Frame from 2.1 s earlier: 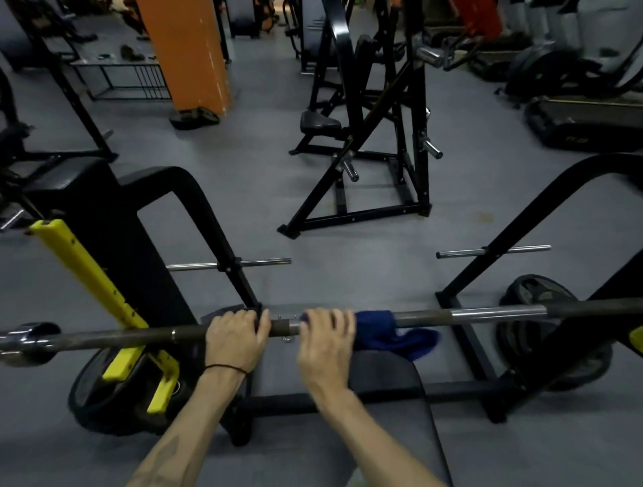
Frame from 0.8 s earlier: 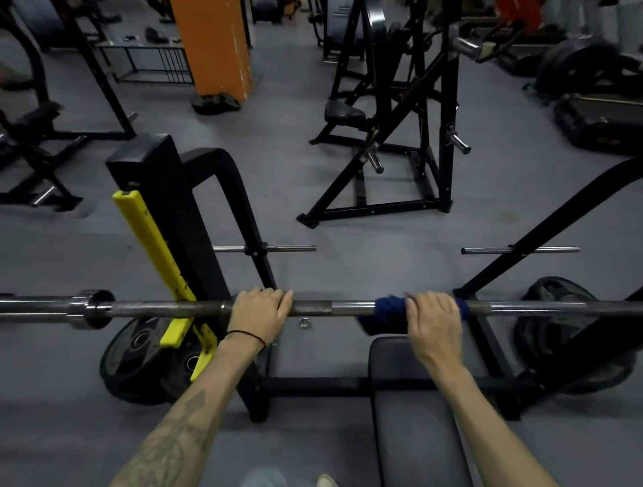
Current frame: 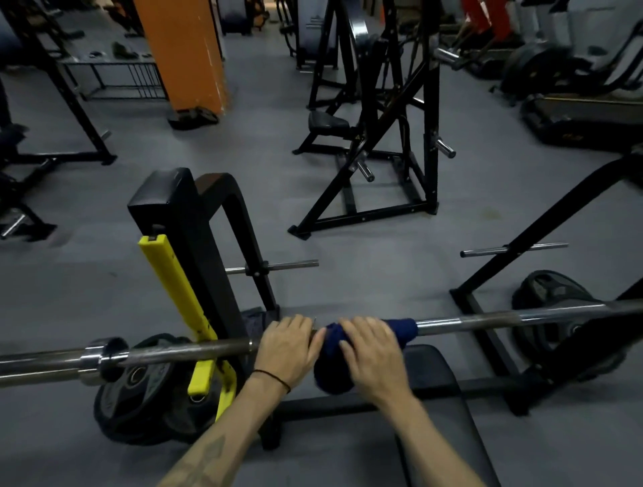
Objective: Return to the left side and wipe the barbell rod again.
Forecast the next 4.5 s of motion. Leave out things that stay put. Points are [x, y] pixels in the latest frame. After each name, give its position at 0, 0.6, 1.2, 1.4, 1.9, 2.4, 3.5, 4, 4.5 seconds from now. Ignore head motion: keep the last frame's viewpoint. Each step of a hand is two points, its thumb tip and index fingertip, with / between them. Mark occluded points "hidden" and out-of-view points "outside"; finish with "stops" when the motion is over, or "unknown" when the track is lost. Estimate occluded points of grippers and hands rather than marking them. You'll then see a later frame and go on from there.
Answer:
blue cloth: [347, 347] [396, 331] [401, 329] [352, 353] [327, 357] [303, 352] [311, 341] [294, 348] [273, 356]
steel barbell: [321, 337] [323, 338] [312, 339] [302, 339] [293, 341] [279, 343] [229, 348] [207, 349] [207, 351]
left hand: [322, 327]/[307, 336] [286, 349]/[272, 326] [275, 331]/[270, 345] [274, 328]/[265, 345] [276, 342]/[267, 334] [270, 342]/[268, 335] [171, 339]/[168, 345] [171, 343]/[168, 351] [171, 338]/[167, 353]
right hand: [343, 336]/[345, 323] [407, 320]/[412, 318] [404, 317]/[406, 327] [301, 334]/[303, 333] [304, 333]/[308, 330] [297, 338]/[302, 330] [300, 325]/[299, 339] [237, 327]/[243, 338] [207, 340]/[220, 341]

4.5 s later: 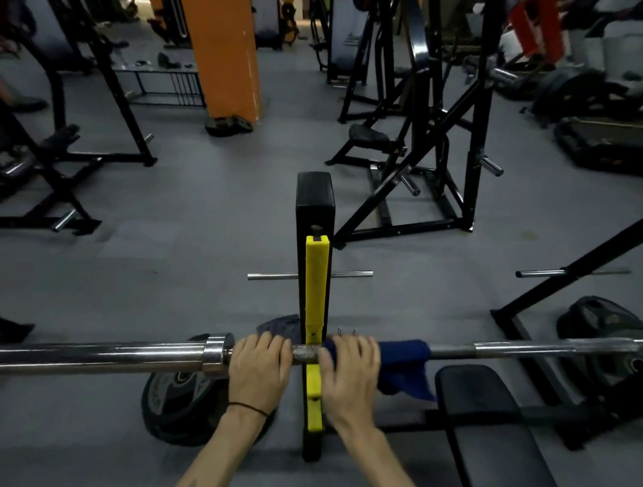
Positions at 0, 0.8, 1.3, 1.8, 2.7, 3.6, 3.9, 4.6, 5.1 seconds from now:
blue cloth: [394, 363] [393, 359] [394, 356] [381, 357] [352, 355] [248, 372] [287, 364] [287, 369] [264, 367]
steel barbell: [321, 353] [320, 351] [317, 353] [315, 351] [283, 353] [263, 354] [253, 353] [249, 355] [241, 355]
left hand: [286, 338]/[280, 353] [280, 334]/[270, 355] [282, 332]/[266, 361] [283, 336]/[278, 334] [175, 334]/[166, 341] [172, 333]/[160, 354] [172, 333]/[160, 354] [171, 336]/[156, 362] [161, 321]/[154, 337]
right hand: [329, 343]/[330, 345] [376, 336]/[376, 347] [341, 337]/[341, 346] [324, 341]/[325, 343] [350, 348]/[359, 341] [220, 359]/[225, 332] [238, 347]/[243, 337] [241, 343]/[240, 346] [263, 353]/[281, 333]

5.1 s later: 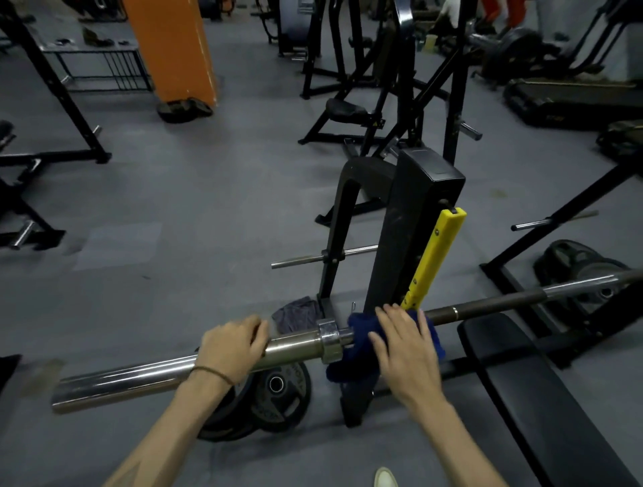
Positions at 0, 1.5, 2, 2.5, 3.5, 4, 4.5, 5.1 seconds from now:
blue cloth: [374, 343] [292, 353] [282, 348] [269, 351] [253, 372] [265, 357] [258, 356] [246, 360]
steel barbell: [352, 336] [324, 344] [316, 344] [319, 343] [312, 344] [313, 345] [316, 343] [312, 345]
left hand: [266, 318]/[254, 335] [189, 353]/[177, 370] [198, 346]/[188, 374] [202, 346]/[201, 343] [190, 348]/[179, 377] [184, 362]/[175, 379] [191, 342]/[189, 346] [183, 339]/[172, 361]
right hand: [374, 331]/[378, 310] [294, 338]/[304, 320] [236, 363]/[258, 329] [214, 387]/[220, 344] [244, 357]/[267, 325] [215, 398]/[231, 348] [253, 366]/[281, 327] [246, 375]/[262, 331]

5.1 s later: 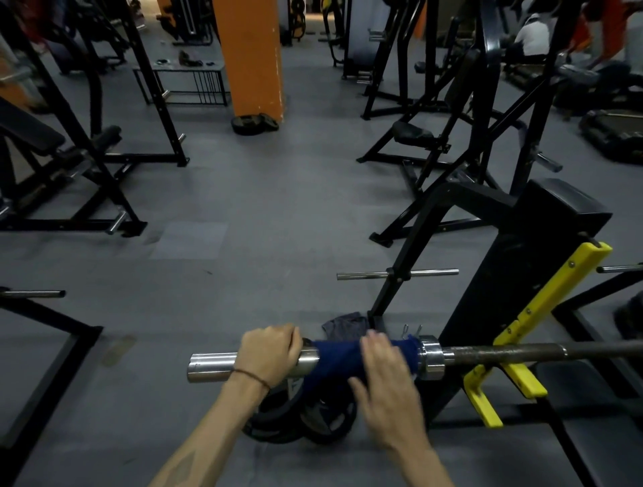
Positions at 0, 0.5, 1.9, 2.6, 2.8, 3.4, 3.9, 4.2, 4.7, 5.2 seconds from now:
blue cloth: [352, 362] [374, 367] [358, 365] [352, 368] [362, 361] [374, 372] [337, 367] [381, 363] [336, 365] [355, 360]
steel barbell: [418, 357] [413, 357] [422, 357] [402, 360] [402, 358] [404, 358] [409, 357] [402, 359] stops
left hand: [295, 332]/[282, 351] [291, 342]/[284, 359] [293, 341]/[293, 350] [251, 343]/[233, 373] [253, 336]/[238, 352] [254, 337]/[241, 354] [258, 338]/[245, 355] [236, 348]/[228, 367] [235, 341]/[221, 369] [237, 337]/[220, 361]
right hand: [353, 375]/[367, 337] [341, 364]/[368, 335] [363, 355]/[379, 333] [367, 355]/[378, 333] [308, 379]/[323, 340] [325, 360]/[354, 333] [297, 387]/[312, 341] [309, 358]/[337, 330] [297, 381]/[316, 342] [366, 353]/[386, 331]

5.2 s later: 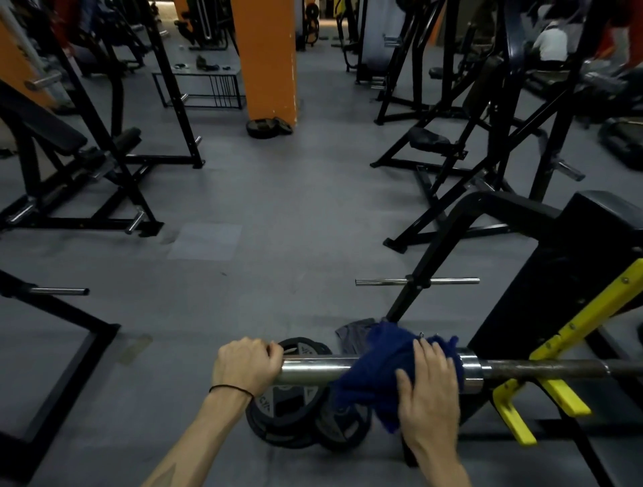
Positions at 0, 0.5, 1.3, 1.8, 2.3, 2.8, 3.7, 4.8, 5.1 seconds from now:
blue cloth: [390, 370] [406, 370] [401, 371] [326, 387] [343, 377] [380, 368] [375, 372] [295, 382] [272, 374]
steel barbell: [438, 371] [438, 368] [430, 369] [422, 370] [411, 369] [407, 368] [399, 369] [379, 370] [371, 370]
left hand: [272, 342]/[254, 366] [270, 339]/[257, 357] [252, 345]/[245, 371] [252, 349]/[238, 375] [252, 347]/[236, 369] [245, 348]/[243, 371] [246, 342]/[232, 369] [216, 341]/[208, 367] [212, 340]/[203, 361]
right hand: [403, 363]/[421, 340] [334, 372]/[357, 342] [326, 366]/[350, 339] [310, 387]/[326, 348] [357, 377]/[372, 343] [362, 366]/[378, 346] [303, 372]/[331, 343] [289, 379]/[318, 347] [283, 382]/[298, 346]

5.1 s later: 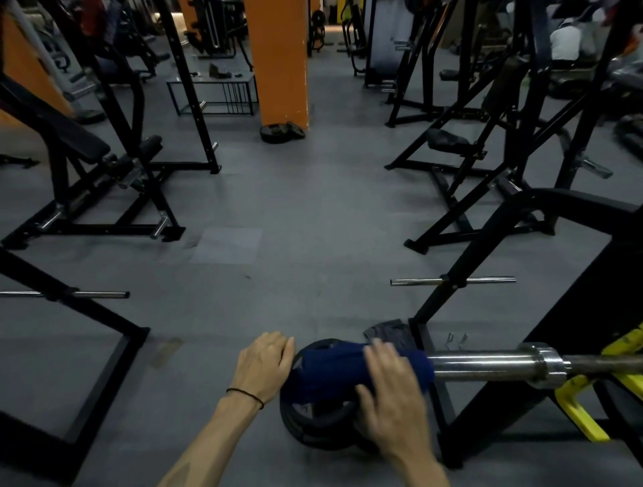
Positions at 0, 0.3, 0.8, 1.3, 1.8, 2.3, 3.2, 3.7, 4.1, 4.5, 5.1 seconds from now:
blue cloth: [354, 372] [346, 378] [348, 386] [356, 378] [360, 372] [366, 373] [397, 374] [374, 372] [364, 378] [446, 372] [439, 372]
steel barbell: [457, 367] [457, 367] [462, 365] [468, 365] [486, 364] [493, 367] [503, 367] [497, 368] [496, 368] [512, 366] [523, 367]
left hand: [290, 338]/[280, 360] [290, 341]/[290, 350] [294, 336]/[294, 339] [300, 341]/[298, 339] [306, 338]/[304, 339] [310, 340]/[306, 341] [308, 348]/[301, 340] [306, 354]/[299, 345] [317, 351]/[308, 342] [341, 360]/[329, 338] [348, 360]/[336, 334]
right hand: [366, 379]/[376, 343] [306, 391]/[320, 350] [357, 379]/[366, 343] [367, 380]/[374, 344] [350, 391]/[359, 346] [318, 403]/[327, 352] [410, 388]/[417, 348] [311, 410]/[324, 355] [367, 403]/[356, 352] [446, 382]/[455, 341] [444, 382]/[453, 341]

